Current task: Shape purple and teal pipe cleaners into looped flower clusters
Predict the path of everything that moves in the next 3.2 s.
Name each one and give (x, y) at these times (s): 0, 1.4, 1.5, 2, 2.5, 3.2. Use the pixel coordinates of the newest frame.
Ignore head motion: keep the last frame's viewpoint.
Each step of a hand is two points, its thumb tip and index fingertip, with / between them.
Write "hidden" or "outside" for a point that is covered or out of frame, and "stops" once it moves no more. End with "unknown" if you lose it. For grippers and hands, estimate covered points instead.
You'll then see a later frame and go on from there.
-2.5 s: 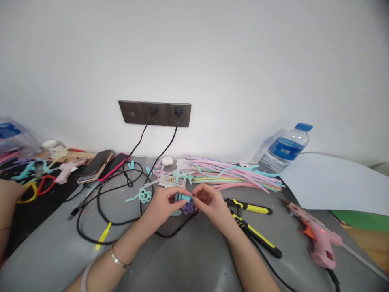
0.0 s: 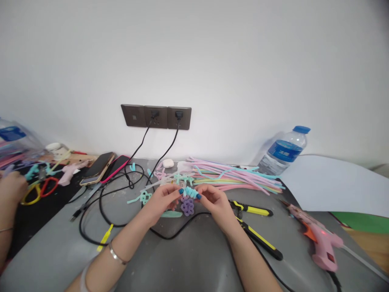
left hand: (184, 189)/(182, 195) (186, 197)/(193, 200) (185, 197)/(192, 199) (187, 196)/(191, 196) (191, 198)/(191, 200) (188, 198)/(188, 196)

